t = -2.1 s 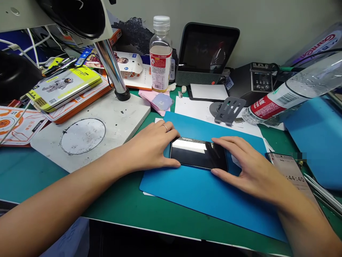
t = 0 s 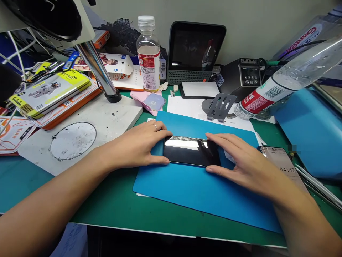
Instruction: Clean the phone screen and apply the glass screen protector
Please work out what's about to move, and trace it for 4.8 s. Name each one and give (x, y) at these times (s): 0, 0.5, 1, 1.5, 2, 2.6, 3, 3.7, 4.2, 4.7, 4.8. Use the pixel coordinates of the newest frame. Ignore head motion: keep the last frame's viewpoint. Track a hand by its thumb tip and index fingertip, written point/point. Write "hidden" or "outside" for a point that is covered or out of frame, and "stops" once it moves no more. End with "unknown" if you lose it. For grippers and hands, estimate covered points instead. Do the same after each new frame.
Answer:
right hand: (208, 165)/(204, 135) (209, 165)/(205, 135) (208, 165)/(204, 136) (209, 166)/(201, 147) (208, 168)/(206, 135) stops

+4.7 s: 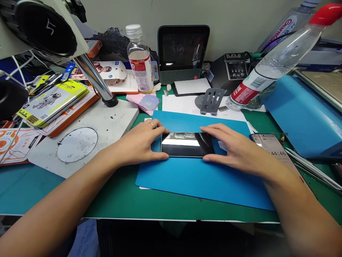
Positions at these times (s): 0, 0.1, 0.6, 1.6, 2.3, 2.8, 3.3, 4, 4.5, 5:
left hand: (170, 155)/(170, 133) (170, 155)/(170, 133) (169, 158)/(171, 132) (171, 158)/(171, 132) (175, 158)/(173, 130) (180, 163)/(172, 139) (162, 144)/(165, 138) (168, 149)/(171, 142) (168, 149)/(169, 141) (172, 147)/(172, 143)
right hand: (203, 157)/(198, 128) (203, 157)/(198, 129) (203, 157)/(197, 129) (204, 159)/(200, 133) (201, 159)/(200, 136) (205, 159)/(203, 135) (229, 148)/(200, 129) (224, 144)/(199, 133) (221, 147)/(199, 134) (223, 148)/(199, 131)

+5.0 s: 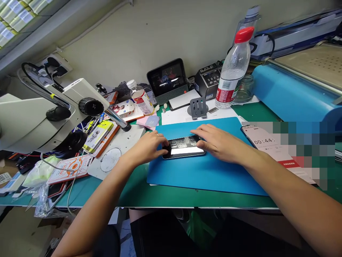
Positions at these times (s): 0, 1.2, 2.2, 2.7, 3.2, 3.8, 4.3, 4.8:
white cleaning wipe: hidden hidden (217, 144) (169, 144) (170, 139) (167, 151) (176, 155) (169, 154)
left hand: (168, 151)/(169, 148) (178, 162)/(175, 144) (176, 163)/(177, 144) (173, 148)/(171, 136) (164, 140)/(169, 138) (186, 176)/(183, 148) (216, 187)/(190, 151) (201, 180)/(180, 149)
right hand: (194, 143)/(189, 135) (191, 161)/(187, 140) (220, 145)/(224, 144) (169, 139)/(172, 142) (172, 135)/(174, 136) (183, 120)/(184, 130) (184, 121)/(181, 127) (188, 124)/(186, 127)

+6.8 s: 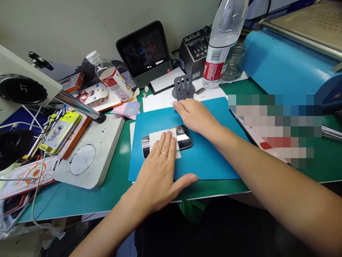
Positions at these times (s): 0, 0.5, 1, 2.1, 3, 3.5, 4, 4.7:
white cleaning wipe: (164, 143) (165, 142) (168, 144) (171, 138) (173, 142) (157, 141) (163, 137) (168, 149)
left hand: (201, 177)/(179, 137) (203, 175)/(180, 135) (204, 177)/(184, 135) (211, 188)/(185, 131) (206, 198)/(188, 137) (191, 175)/(171, 131) (196, 174)/(177, 128) (197, 209)/(186, 146)
right hand: (174, 102)/(174, 113) (175, 94)/(174, 110) (174, 93)/(174, 109) stops

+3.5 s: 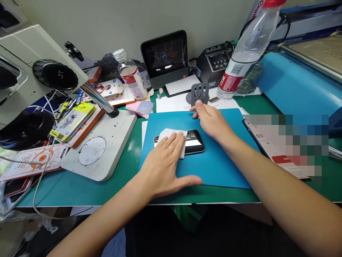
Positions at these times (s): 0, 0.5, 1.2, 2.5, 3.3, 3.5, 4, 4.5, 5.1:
white cleaning wipe: (172, 142) (179, 139) (183, 151) (154, 151) (157, 153) (157, 157) (172, 155) (180, 136) (158, 130)
left hand: (206, 179)/(186, 134) (212, 179)/(192, 132) (212, 213)/(201, 151) (193, 187)/(168, 142) (198, 180)/(170, 144) (202, 191)/(171, 149) (217, 193)/(187, 148) (208, 173)/(194, 134) (154, 131)/(158, 133)
right hand: (197, 96)/(190, 112) (197, 95)/(189, 112) (197, 96)/(189, 113) (195, 97)/(188, 112) (194, 98)/(187, 110) (195, 98)/(187, 111) (196, 97)/(189, 113) (193, 99)/(191, 116) (176, 123)/(175, 128)

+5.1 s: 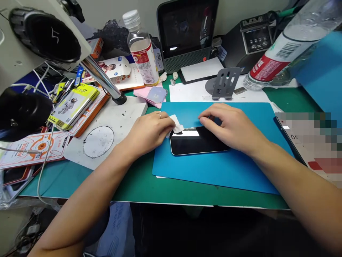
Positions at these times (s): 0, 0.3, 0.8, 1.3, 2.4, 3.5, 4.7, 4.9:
black smartphone: (199, 141) (199, 141) (199, 141) (199, 141) (199, 141) (200, 145) (200, 134) (204, 135)
clear glass screen protector: (199, 140) (199, 140) (199, 140) (199, 140) (199, 140) (200, 144) (200, 133) (204, 134)
white cleaning wipe: (176, 124) (181, 126) (183, 131) (186, 132) (187, 113) (181, 124) (174, 130) (174, 130)
left hand: (172, 126)/(174, 128) (174, 125)/(178, 123) (183, 139)/(185, 134) (188, 148)/(188, 137) (182, 116)/(182, 118) (174, 120)/(180, 117) (195, 152)/(194, 115) (197, 155)/(194, 118)
right hand: (200, 119)/(197, 123) (195, 124)/(192, 126) (205, 106)/(198, 113) (223, 95)/(204, 108) (200, 117)/(198, 121) (190, 156)/(180, 127) (196, 153)/(186, 112) (198, 149)/(188, 118)

